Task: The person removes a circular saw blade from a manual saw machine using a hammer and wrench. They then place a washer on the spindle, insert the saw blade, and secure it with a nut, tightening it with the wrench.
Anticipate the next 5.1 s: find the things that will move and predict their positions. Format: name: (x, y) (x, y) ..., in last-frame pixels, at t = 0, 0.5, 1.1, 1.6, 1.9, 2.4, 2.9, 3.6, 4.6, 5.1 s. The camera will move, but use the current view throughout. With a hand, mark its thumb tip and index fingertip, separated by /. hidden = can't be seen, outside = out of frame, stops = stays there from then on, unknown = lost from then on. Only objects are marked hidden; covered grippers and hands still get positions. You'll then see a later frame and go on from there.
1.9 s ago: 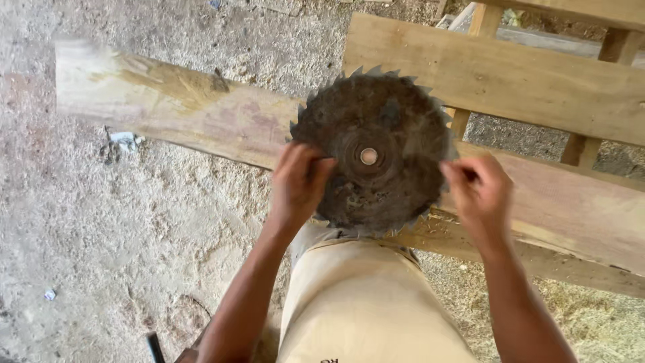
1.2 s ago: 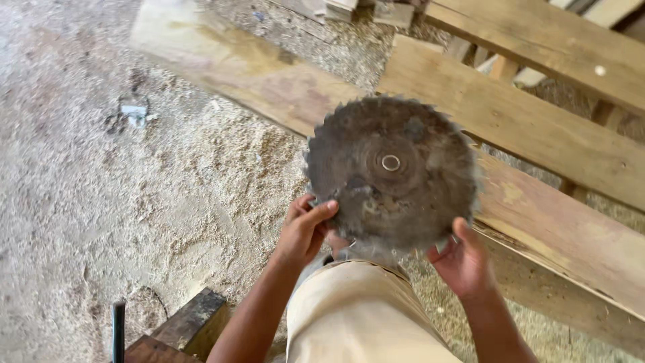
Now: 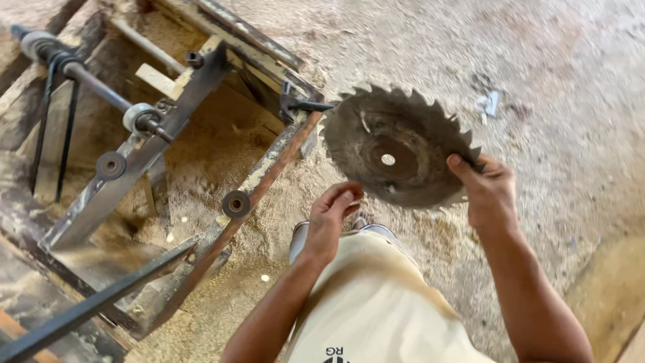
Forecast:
circular saw blade: (395, 151) (292, 163) (194, 184) (211, 171) (212, 166) (211, 157) (210, 155) (220, 151) stops
claw hammer: (302, 105) (302, 105) (282, 96) (311, 99) (262, 34) (152, 117) (151, 112) (171, 108) (160, 100) (157, 94)
left hand: (348, 194)/(358, 186) (254, 170)/(280, 146) (151, 210)/(175, 181) (175, 206)/(195, 180) (179, 189)/(197, 167) (180, 182)/(198, 160) (181, 178)/(199, 158) (187, 176)/(203, 156) (193, 175)/(207, 157) (192, 168)/(205, 151)
right hand: (452, 161)/(453, 163) (331, 219)/(309, 211) (303, 110)/(303, 94) (304, 101)/(306, 91) (271, 38)/(273, 39) (205, 141)/(198, 129) (206, 133)/(197, 119) (218, 133)/(209, 115) (218, 120)/(209, 110) (221, 117)/(209, 104)

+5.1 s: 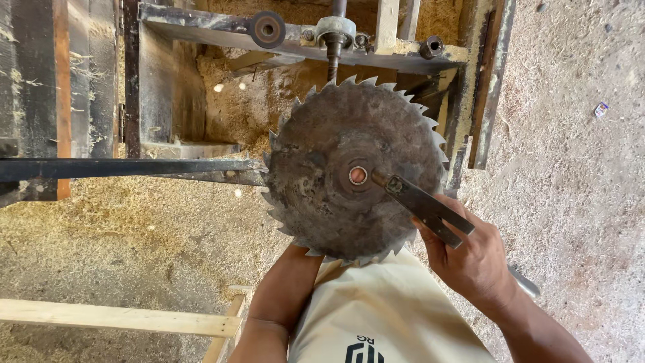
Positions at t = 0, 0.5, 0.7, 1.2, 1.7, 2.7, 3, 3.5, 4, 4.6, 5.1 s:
circular saw blade: (357, 172) (360, 171) (359, 175) (361, 178) (363, 174) (293, 179) (295, 215) (325, 208) (333, 158) (335, 152) (350, 121)
claw hammer: (435, 217) (425, 228) (426, 221) (430, 223) (433, 208) (457, 216) (450, 212) (449, 184) (458, 158) stops
left hand: (327, 161)/(348, 153) (328, 166)/(348, 157) (330, 164)/(349, 155) (334, 165)/(352, 156) (335, 161)/(351, 153) (286, 186)/(299, 171) (289, 216)/(296, 195) (311, 203)/(316, 186) (318, 154)/(326, 145) (301, 144)/(303, 137) (321, 178)/(312, 157)
right hand: (418, 226)/(428, 210) (409, 229)/(416, 207) (411, 217)/(420, 197) (415, 225)/(423, 201) (415, 207)/(427, 189) (453, 214)/(460, 206) (438, 196)/(450, 185) (438, 192)/(454, 175) (384, 190)/(369, 175) (396, 168)/(369, 150) (407, 154)/(403, 149)

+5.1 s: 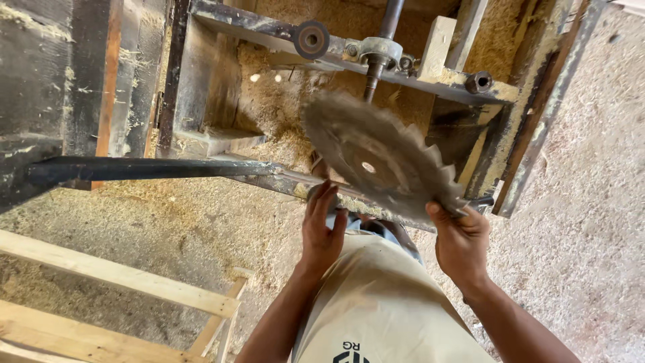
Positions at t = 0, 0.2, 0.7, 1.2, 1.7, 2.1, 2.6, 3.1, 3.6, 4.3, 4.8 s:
circular saw blade: (379, 161) (404, 159) (389, 203) (375, 187) (378, 130) (374, 112) (376, 108) (378, 108) (376, 109) (370, 106) (367, 109)
left hand: (340, 210)/(334, 188) (303, 225)/(297, 202) (305, 209)/(295, 187) (310, 176)/(320, 173) (341, 110)/(335, 113) (336, 88)/(331, 93) (336, 88)/(334, 88) (337, 88)/(334, 88) (337, 84)/(335, 84) (336, 89)/(340, 88) (327, 86)/(334, 85)
right hand: (430, 207)/(428, 201) (469, 216)/(467, 211) (462, 227)/(451, 225) (439, 199)/(430, 202) (429, 142)/(418, 141) (423, 126)/(405, 126) (423, 122)/(409, 119) (421, 118)/(411, 116) (419, 120)/(410, 119) (427, 112)/(413, 115) (420, 124)/(413, 126)

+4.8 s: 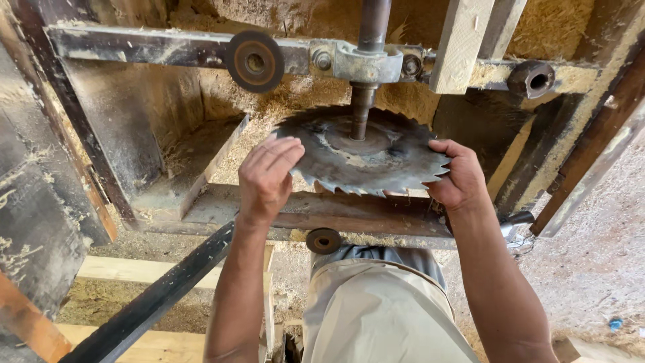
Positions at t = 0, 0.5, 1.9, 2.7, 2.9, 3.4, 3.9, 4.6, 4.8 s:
circular saw blade: (359, 148) (362, 144) (360, 143) (360, 141) (363, 139) (362, 138) stops
left hand: (294, 146)/(304, 145) (300, 145)/(310, 143) (302, 140)/(311, 139) (316, 146)/(323, 141) (312, 143)/(321, 137) (316, 143)/(326, 137) (318, 140)/(326, 136) stops
right hand: (435, 141)/(426, 142) (433, 139)/(425, 140) (438, 139)/(426, 139) (433, 133)/(426, 132) (439, 125)/(428, 126) (439, 124)/(427, 125) (433, 124)/(422, 125) (441, 119)/(430, 119) (436, 118)/(427, 117)

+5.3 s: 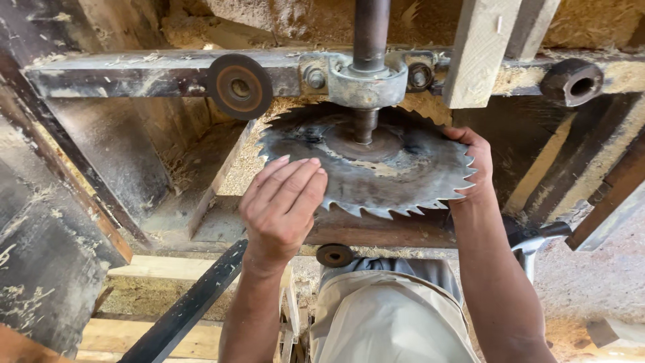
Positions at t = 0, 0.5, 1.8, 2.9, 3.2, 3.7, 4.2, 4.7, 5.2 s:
circular saw blade: (365, 157) (365, 159) (371, 140) (363, 129) (365, 130) (362, 129) (367, 130) stops
claw hammer: (530, 245) (530, 245) (530, 245) (530, 245) (533, 246) (525, 261) stops
left hand: (316, 178)/(323, 173) (290, 182)/(305, 172) (293, 155)/(297, 136) (362, 145)/(365, 144) (361, 147)/(365, 149) (344, 144)/(356, 138) (354, 145)/(352, 146) (351, 140)/(345, 146) (350, 142)/(347, 142)
right hand: (450, 126)/(437, 125) (462, 128)/(450, 129) (503, 117)/(441, 121) (517, 237)/(504, 225) (521, 254)/(515, 246) (439, 207)/(434, 198) (368, 151)/(362, 148) (372, 144)/(361, 143) (366, 145)/(362, 147)

